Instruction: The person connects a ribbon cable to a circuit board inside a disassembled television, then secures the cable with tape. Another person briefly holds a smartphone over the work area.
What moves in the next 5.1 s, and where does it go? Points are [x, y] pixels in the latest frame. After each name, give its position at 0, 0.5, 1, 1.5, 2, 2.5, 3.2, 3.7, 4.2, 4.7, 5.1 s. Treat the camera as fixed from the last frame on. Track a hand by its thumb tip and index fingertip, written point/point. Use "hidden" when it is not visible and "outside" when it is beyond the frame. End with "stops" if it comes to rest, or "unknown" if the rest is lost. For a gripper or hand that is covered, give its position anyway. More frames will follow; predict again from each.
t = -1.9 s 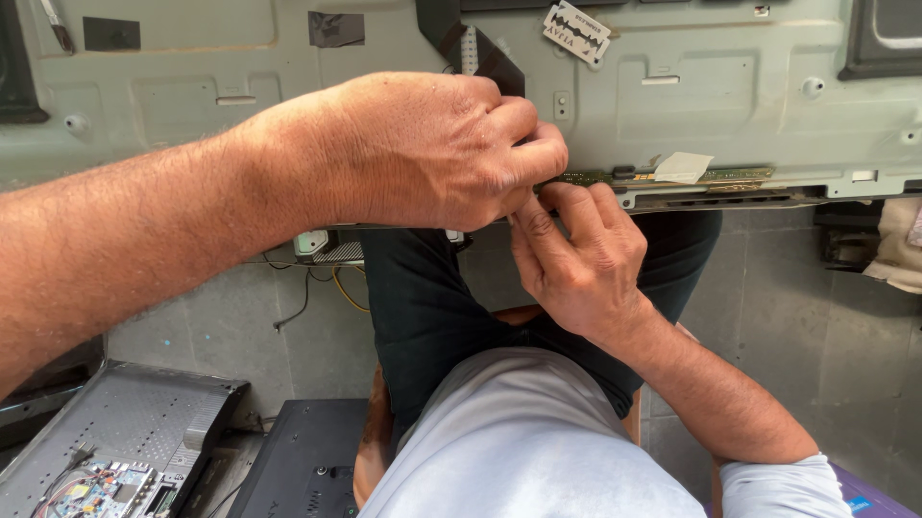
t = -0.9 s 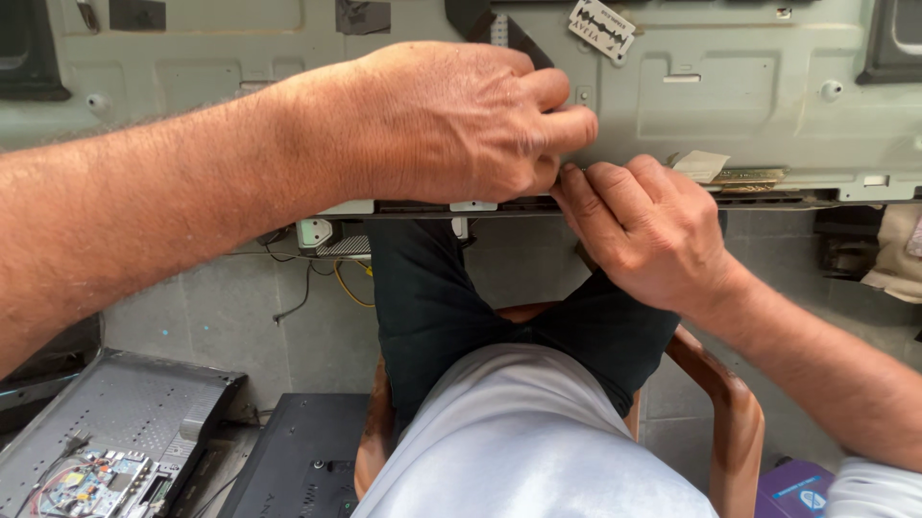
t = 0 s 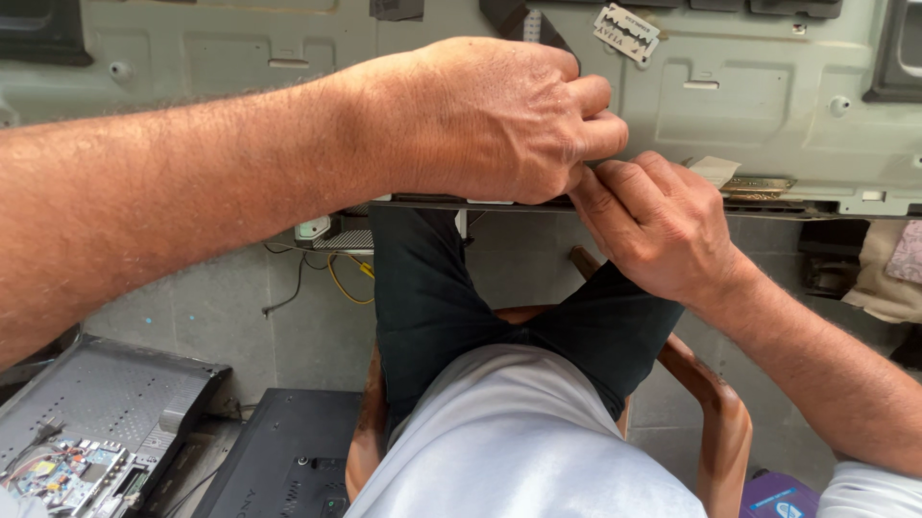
black ribbon cable with blue tip: [549, 32] [551, 36] [560, 60] [559, 56] [554, 54] [556, 55] [555, 53] [559, 43] stops
left hand: [529, 160]/[534, 163] [523, 142]/[506, 143] [510, 160]/[540, 132] [516, 162]/[532, 135] [517, 158]/[526, 130] [520, 158]/[531, 129] [540, 164]/[532, 126] [495, 128]/[529, 122] [522, 118]/[533, 117] [521, 125]/[532, 124] [519, 132]/[550, 124]
right hand: [579, 187]/[578, 174] [572, 180]/[582, 158] [571, 174]/[579, 140] [570, 170]/[584, 151] [566, 172]/[583, 151] [568, 172]/[586, 147] [567, 167]/[585, 142] [565, 168]/[573, 141] [567, 172]/[577, 146] [566, 170]/[576, 142] [566, 165]/[577, 136]

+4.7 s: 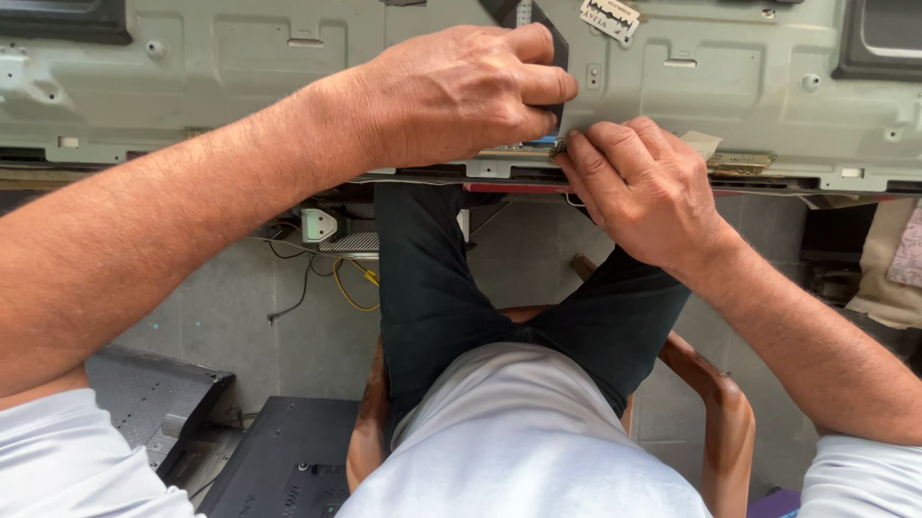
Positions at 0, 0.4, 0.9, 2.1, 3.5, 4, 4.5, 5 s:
black ribbon cable with blue tip: [555, 45] [554, 46] [552, 47] [549, 50] [550, 50] [561, 63] stops
left hand: [519, 120]/[530, 119] [517, 125]/[546, 117] [522, 128]/[554, 108] [536, 159]/[529, 142] [538, 127]/[568, 98] [500, 106]/[548, 81] [478, 30]/[493, 11] unknown
right hand: [562, 163]/[571, 134] [563, 158]/[572, 129] [583, 168]/[559, 128] [561, 156]/[569, 125] [561, 158]/[575, 120] [584, 157]/[586, 138] [610, 89]/[638, 35] [595, 78]/[615, 45]

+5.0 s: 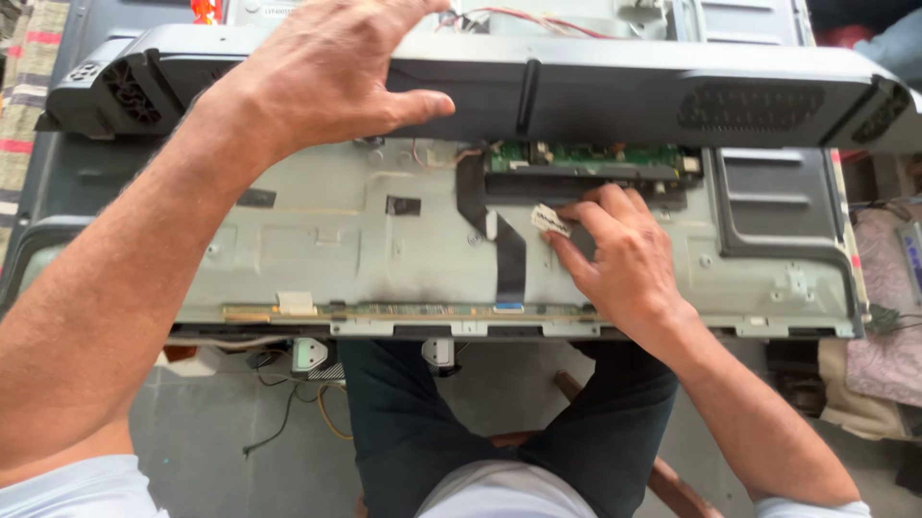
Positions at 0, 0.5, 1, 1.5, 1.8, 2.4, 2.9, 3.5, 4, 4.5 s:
double-edge razor blade: [550, 220] [625, 185] [730, 190] [856, 196] [840, 246] [824, 241] [823, 277] [808, 278] [803, 284] [796, 284]
long black plastic speaker cover: [490, 89] [484, 114] [438, 148] [465, 236] [471, 252] [474, 247] [511, 257] stops
grey flat ribbon cable with silver contact end: hidden [551, 42] [551, 42] [551, 42] [551, 42] [551, 42] [467, 62] [458, 51] [507, 64] [514, 67]
right hand: [553, 235]/[565, 212] [657, 209]/[659, 199] [828, 142]/[837, 142] [835, 203]/[852, 215] [822, 250]/[835, 258] [800, 251]/[818, 260] [769, 296]/[799, 305] [739, 296]/[768, 304] stops

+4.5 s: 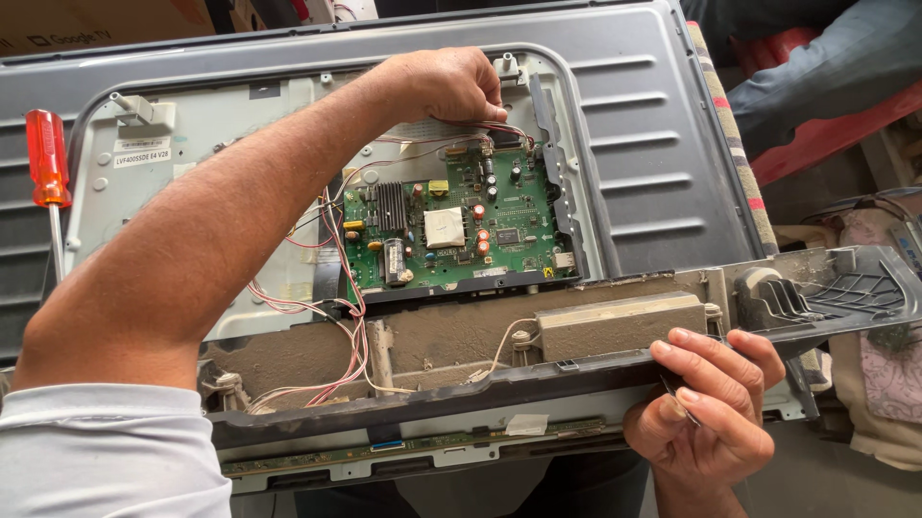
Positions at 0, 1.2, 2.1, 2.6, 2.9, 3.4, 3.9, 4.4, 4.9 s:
double-edge razor blade: [680, 404] [698, 373] hidden hidden hidden hidden [536, 260] [509, 240] [511, 241]
long black plastic speaker cover: [408, 367] [384, 358] [373, 350] [398, 234] [402, 206] [348, 272] stops
grey flat ribbon cable with silver contact end: [429, 137] [329, 190] [326, 180] [332, 146] [332, 160] [360, 213] [371, 204] [381, 192] [347, 175]
left hand: [513, 120]/[499, 118] [363, 261]/[361, 251] [328, 234]/[349, 217] [304, 135]/[333, 117] [339, 194]/[360, 165] [395, 289]/[404, 266] [435, 264]/[434, 228] [458, 261]/[432, 213] [449, 259]/[448, 228]
right hand: [666, 387]/[700, 395] [689, 352]/[714, 356] [577, 243]/[595, 250] [521, 96]/[552, 91] [511, 62]/[533, 62] [555, 175]/[560, 185] [532, 266]/[543, 277] [505, 247]/[519, 253] [510, 247]/[523, 252]

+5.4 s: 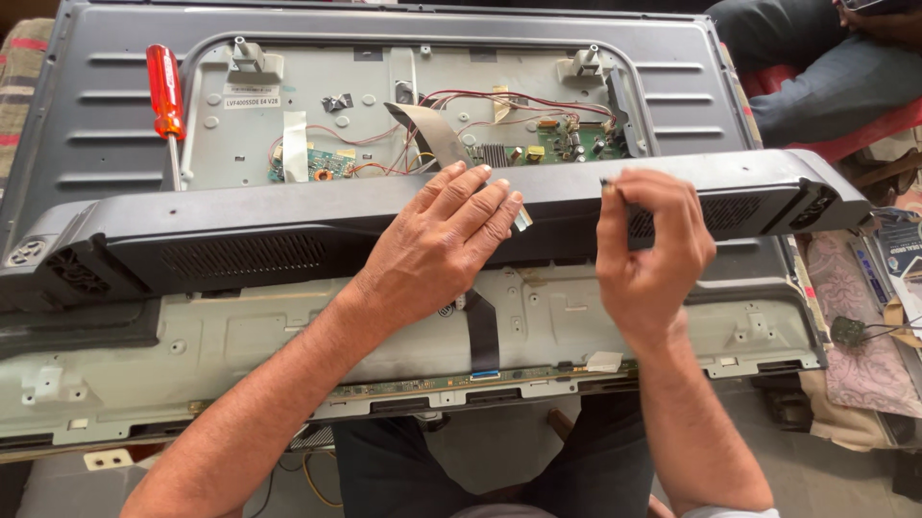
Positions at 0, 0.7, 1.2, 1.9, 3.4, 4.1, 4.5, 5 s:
double-edge razor blade: [606, 184] [604, 141] [606, 158] [613, 182] [572, 250] stops
long black plastic speaker cover: [461, 219] [463, 224] [458, 227] [452, 232] [447, 239] [443, 237] stops
grey flat ribbon cable with silver contact end: [439, 140] [422, 156] [406, 162] [393, 155] [397, 178] stops
left hand: [492, 233]/[515, 198] [502, 242]/[510, 210] [502, 247]/[506, 217] [503, 255]/[509, 223] [515, 279]/[527, 244] [519, 279]/[529, 241] [526, 278]/[532, 240] [528, 277]/[533, 239]
right hand: [609, 186]/[620, 193] [598, 146]/[614, 154] [603, 165]/[616, 168] [611, 184]/[626, 189] [573, 258]/[581, 258] [573, 259]/[583, 263] [573, 256]/[584, 255] [574, 253]/[586, 253]

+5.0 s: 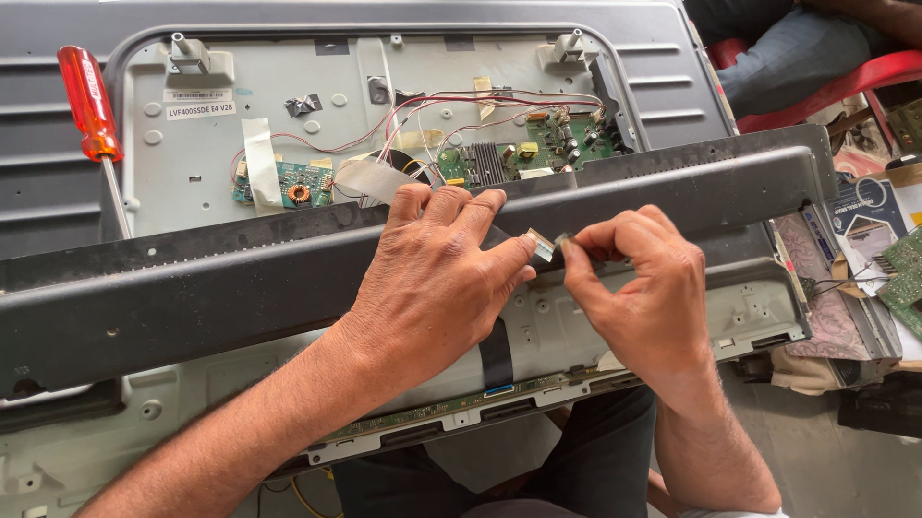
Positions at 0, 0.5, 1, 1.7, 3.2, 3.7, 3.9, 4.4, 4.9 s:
double-edge razor blade: [563, 240] [562, 241] hidden hidden [598, 276] [598, 276] [598, 275] [576, 288] [556, 300]
grey flat ribbon cable with silver contact end: [376, 180] [375, 181] [369, 180] [359, 180] stops
left hand: [526, 278]/[527, 238] [527, 279]/[526, 238] [517, 275]/[519, 237] [501, 274]/[502, 240] [490, 270]/[495, 235] [493, 270]/[496, 234] [496, 272]/[498, 234] [500, 276]/[504, 241] [506, 275]/[506, 242]
right hand: [568, 248]/[581, 247] [570, 246]/[581, 244] [574, 276]/[592, 276] [586, 266]/[598, 265] [579, 262]/[593, 262] [578, 261]/[593, 263] [580, 263]/[595, 264] [559, 272]/[582, 268] [556, 285]/[574, 283]

